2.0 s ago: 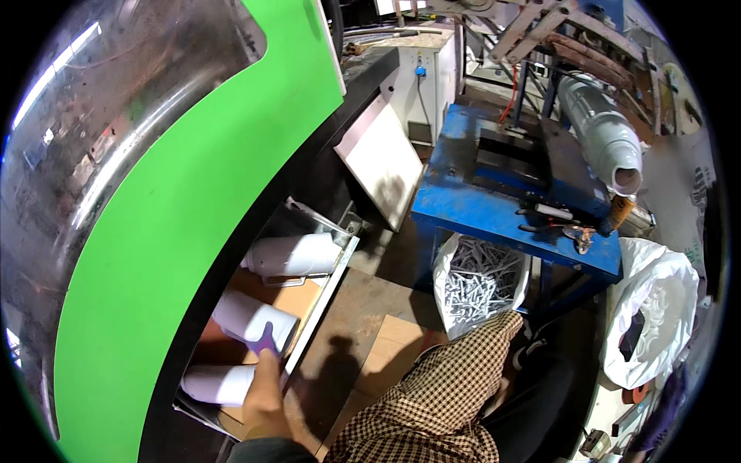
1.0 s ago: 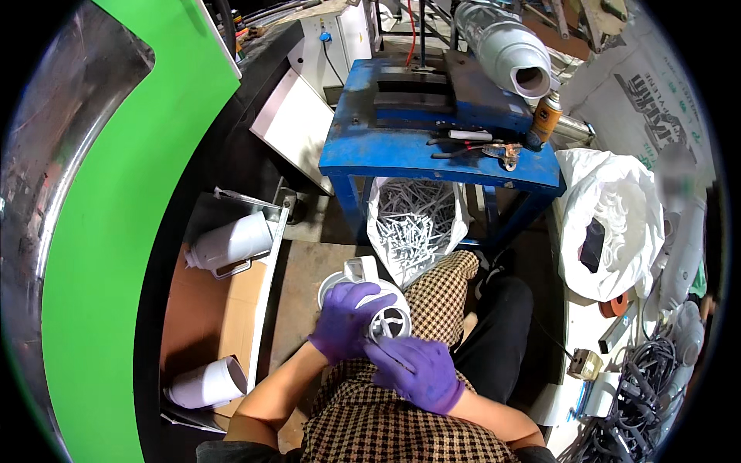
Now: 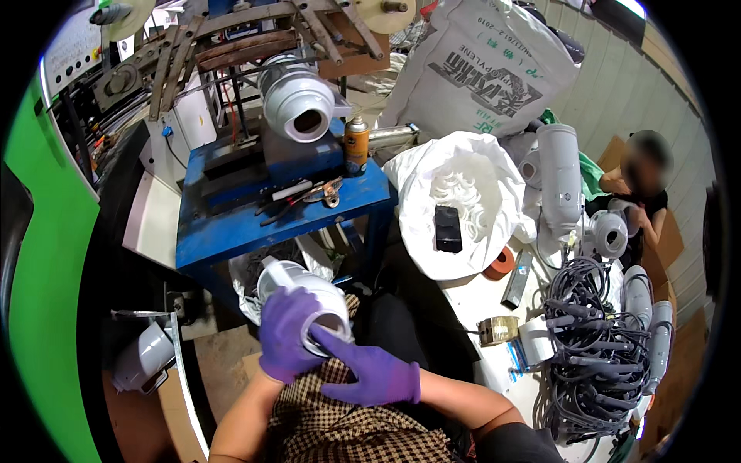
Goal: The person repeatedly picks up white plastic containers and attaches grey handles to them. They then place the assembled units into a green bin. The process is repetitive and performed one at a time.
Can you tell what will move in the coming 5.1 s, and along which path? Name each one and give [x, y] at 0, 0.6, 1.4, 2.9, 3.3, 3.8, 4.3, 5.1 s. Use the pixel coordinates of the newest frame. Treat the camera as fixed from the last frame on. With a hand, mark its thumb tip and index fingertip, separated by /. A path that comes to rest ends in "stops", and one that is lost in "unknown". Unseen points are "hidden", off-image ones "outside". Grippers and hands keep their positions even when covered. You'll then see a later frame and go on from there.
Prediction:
white plastic jug shell: [303, 303] [267, 306] [250, 325] [337, 334] [327, 336] [270, 330] [246, 163] [322, 86]
white plastic jug shell: [296, 98] [296, 98] [296, 98] [296, 98] [296, 98] [296, 98] [330, 346] [335, 337]
white sealing ring: hidden [446, 190] [315, 343] hidden hidden hidden hidden hidden
small blue and white sticker: hidden hidden hidden [392, 308] [343, 293] [316, 217] [279, 98] [365, 288]
left hand: [333, 333]/[316, 309] [280, 345]/[244, 319] [315, 358]/[313, 318] [332, 404]/[362, 408] [338, 431]/[361, 419] [252, 413]/[222, 370] [237, 255]/[210, 208] [326, 143]/[339, 106]
right hand: [335, 384]/[320, 336] [449, 203]/[446, 197] [323, 355]/[313, 350] [408, 304]/[406, 303] [337, 289]/[345, 280] [312, 186]/[316, 148] [384, 409]/[394, 400] [477, 307]/[478, 304]

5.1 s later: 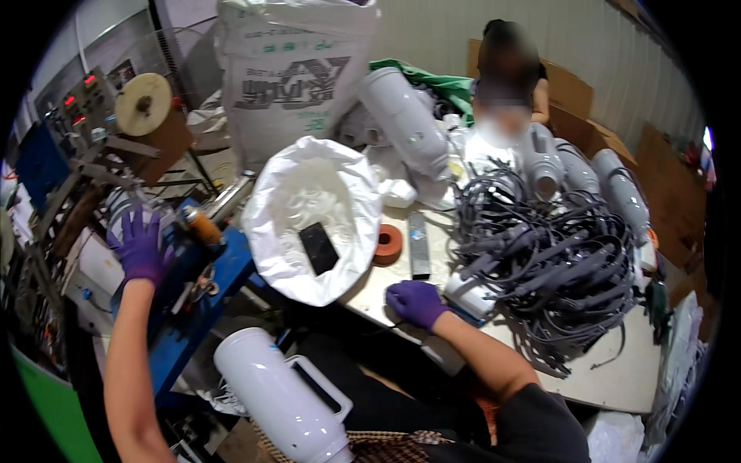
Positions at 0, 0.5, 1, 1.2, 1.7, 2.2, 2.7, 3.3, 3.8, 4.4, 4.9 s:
white plastic jug shell: [134, 214] [133, 229] stops
white plastic jug shell: [278, 399] [273, 389] [188, 391] [273, 416] [291, 417] [290, 423] [292, 422] [300, 409] [305, 412] [293, 421] [297, 413]
grey arched handle: hidden hidden hidden hidden [145, 307] [165, 331] [157, 365] [186, 323] [196, 315] [145, 335] [351, 460]
left hand: [170, 252]/[160, 216] outside/[354, 457] [130, 418]/[119, 406] [181, 375]/[182, 366] [208, 378]/[214, 368] [201, 391]/[206, 375] [219, 382]/[220, 363] [183, 391]/[209, 402] [205, 366]/[209, 370] [165, 386]/[183, 412] [301, 458]/[289, 452]
right hand: [389, 300]/[391, 295] [447, 222]/[450, 213] [533, 142]/[533, 129] [510, 133]/[503, 111] [219, 324]/[195, 329] [207, 323]/[201, 346] [206, 390]/[220, 388] [243, 338]/[228, 325] [259, 311]/[232, 351] [235, 353]/[221, 366] [245, 318]/[232, 367]

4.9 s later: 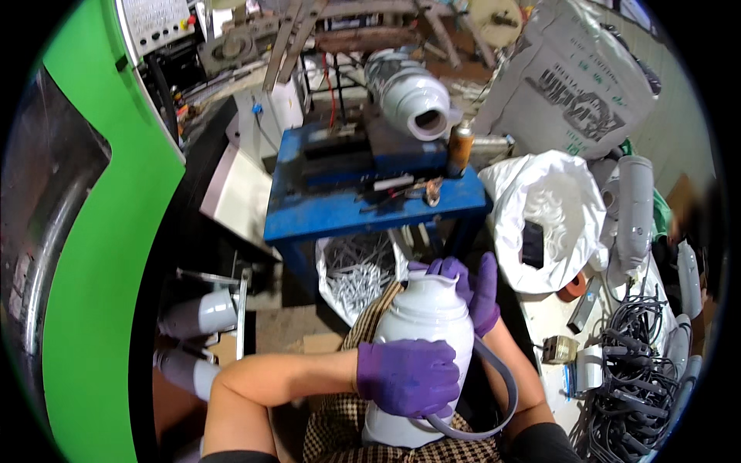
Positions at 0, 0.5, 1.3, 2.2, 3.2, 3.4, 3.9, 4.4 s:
white plastic jug shell: [423, 353] [433, 358] [429, 343] [418, 359] [433, 358] [429, 361] [453, 358] [418, 336]
grey arched handle: [496, 426] [497, 244] [432, 182] [446, 192] [388, 239] [453, 199] [502, 200] [510, 231]
left hand: [442, 401]/[440, 389] [450, 300]/[453, 284] [383, 230]/[390, 265] [383, 232]/[406, 274] [408, 248]/[435, 276] [408, 240]/[428, 274] [446, 245]/[455, 247] [385, 386]/[397, 373]
right hand: [492, 253]/[448, 281] [494, 256]/[461, 268] [449, 274]/[444, 267] [477, 251]/[462, 286] [449, 320]/[451, 296] [463, 286]/[458, 259] [551, 270]/[503, 272] [517, 284]/[510, 288]

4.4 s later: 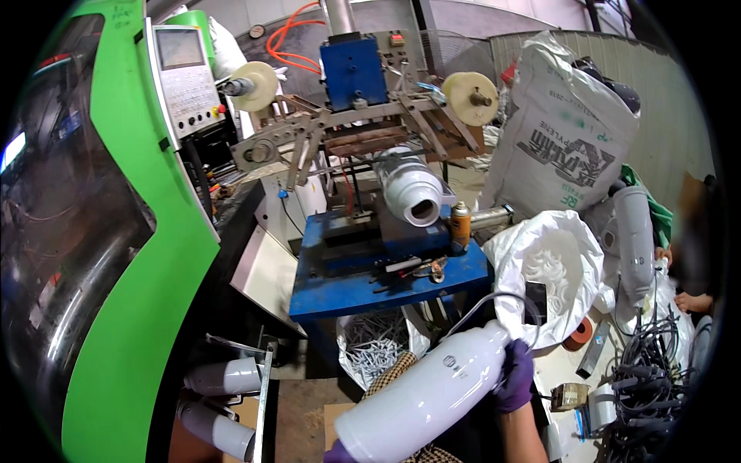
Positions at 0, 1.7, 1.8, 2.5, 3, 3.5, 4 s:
white plastic jug shell: hidden outside outside outside [328, 422] [269, 371] [348, 391]
white plastic sprue: hidden hidden hidden hidden [269, 374] [225, 362] hidden
left hand: [390, 438]/[401, 427] [356, 411]/[354, 396] [319, 435]/[317, 423] outside [293, 429]/[316, 415] [260, 389]/[264, 355] [403, 427]/[399, 404]

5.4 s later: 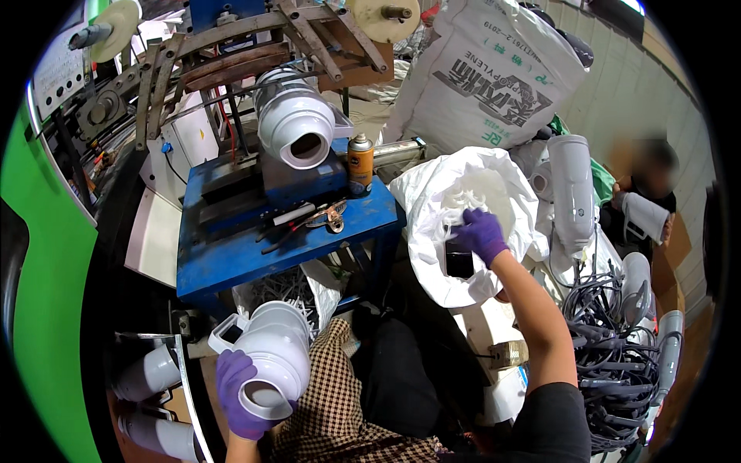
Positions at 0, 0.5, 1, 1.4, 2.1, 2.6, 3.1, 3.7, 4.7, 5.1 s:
white plastic jug shell: [273, 357] [261, 384] [224, 407] [233, 405] [228, 389] [229, 387] [231, 391] [260, 433] [374, 374] [373, 374]
white sealing ring: hidden [496, 212] [344, 391] [313, 393] [312, 396] [311, 390] hidden hidden hidden hidden
roll of blue labels: [544, 368] [544, 368] [544, 368] [544, 368] [544, 368] [544, 368] [544, 368] [544, 368] [544, 366] [545, 342]
left hand: [291, 395]/[254, 369] [292, 396]/[257, 369] [291, 397]/[254, 371] [299, 398]/[267, 367] [310, 399]/[302, 371] [310, 396]/[297, 370] [313, 396]/[298, 376] [289, 447]/[247, 434] [352, 451]/[360, 448] [350, 449]/[360, 448]
right hand: [460, 238]/[458, 231] [496, 218]/[495, 211] [362, 402]/[359, 394] [324, 414]/[307, 399] [320, 407]/[304, 400] [317, 405]/[301, 395] [320, 418]/[300, 408] [352, 335]/[359, 321] [504, 397]/[514, 385] [516, 375]/[529, 356]

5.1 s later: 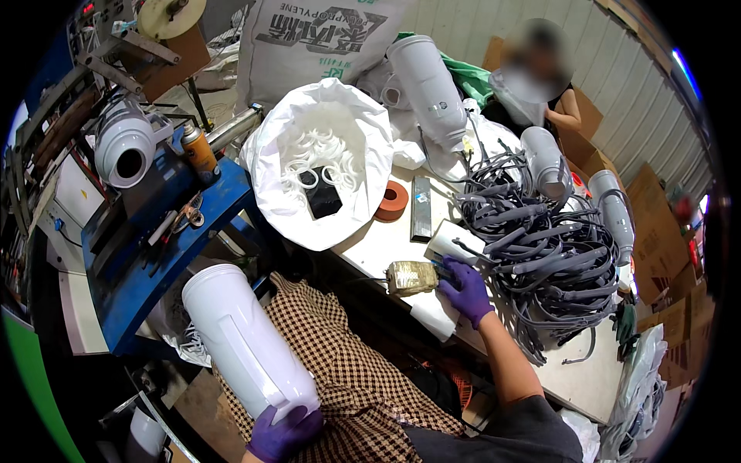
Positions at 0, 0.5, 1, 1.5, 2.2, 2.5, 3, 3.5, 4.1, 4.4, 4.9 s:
white plastic jug shell: [125, 144] [125, 144] [125, 144] [125, 144] [125, 144] [125, 144] [125, 144] [125, 144] [150, 195] [271, 337] [268, 347]
white plastic jug shell: [249, 345] [250, 345] [248, 346] [250, 345] [251, 347] [262, 346] [263, 348] [236, 361] [118, 359] [98, 246] [121, 132]
small blue and white sticker: hidden hidden hidden hidden hidden [352, 279] [232, 304] [237, 293] [144, 213] [101, 162] hidden
roll of blue labels: [456, 244] [457, 264] [447, 230] stops
tape-wrapped switch box: [411, 278] [411, 278] [411, 278] [393, 260] [393, 250] [393, 250] [393, 250] [393, 250] [393, 250] [393, 250] hidden
left hand: [311, 425]/[317, 420] [314, 423]/[317, 418] [312, 425]/[317, 419] [309, 419]/[319, 416] [304, 426]/[318, 418] [319, 427]/[333, 415] [323, 431]/[342, 417] [270, 452]/[237, 415] [167, 449]/[143, 429] [141, 334]/[91, 306] [148, 166]/[146, 132]
right hand: [442, 287]/[447, 264] [453, 301]/[456, 293] [441, 269]/[445, 245] [402, 278]/[401, 239] [424, 296]/[429, 287] [365, 279]/[364, 275] [230, 297]/[243, 300] [229, 274]/[242, 273] [211, 266]/[207, 249] [349, 402]/[348, 398] [367, 271]/[368, 255]

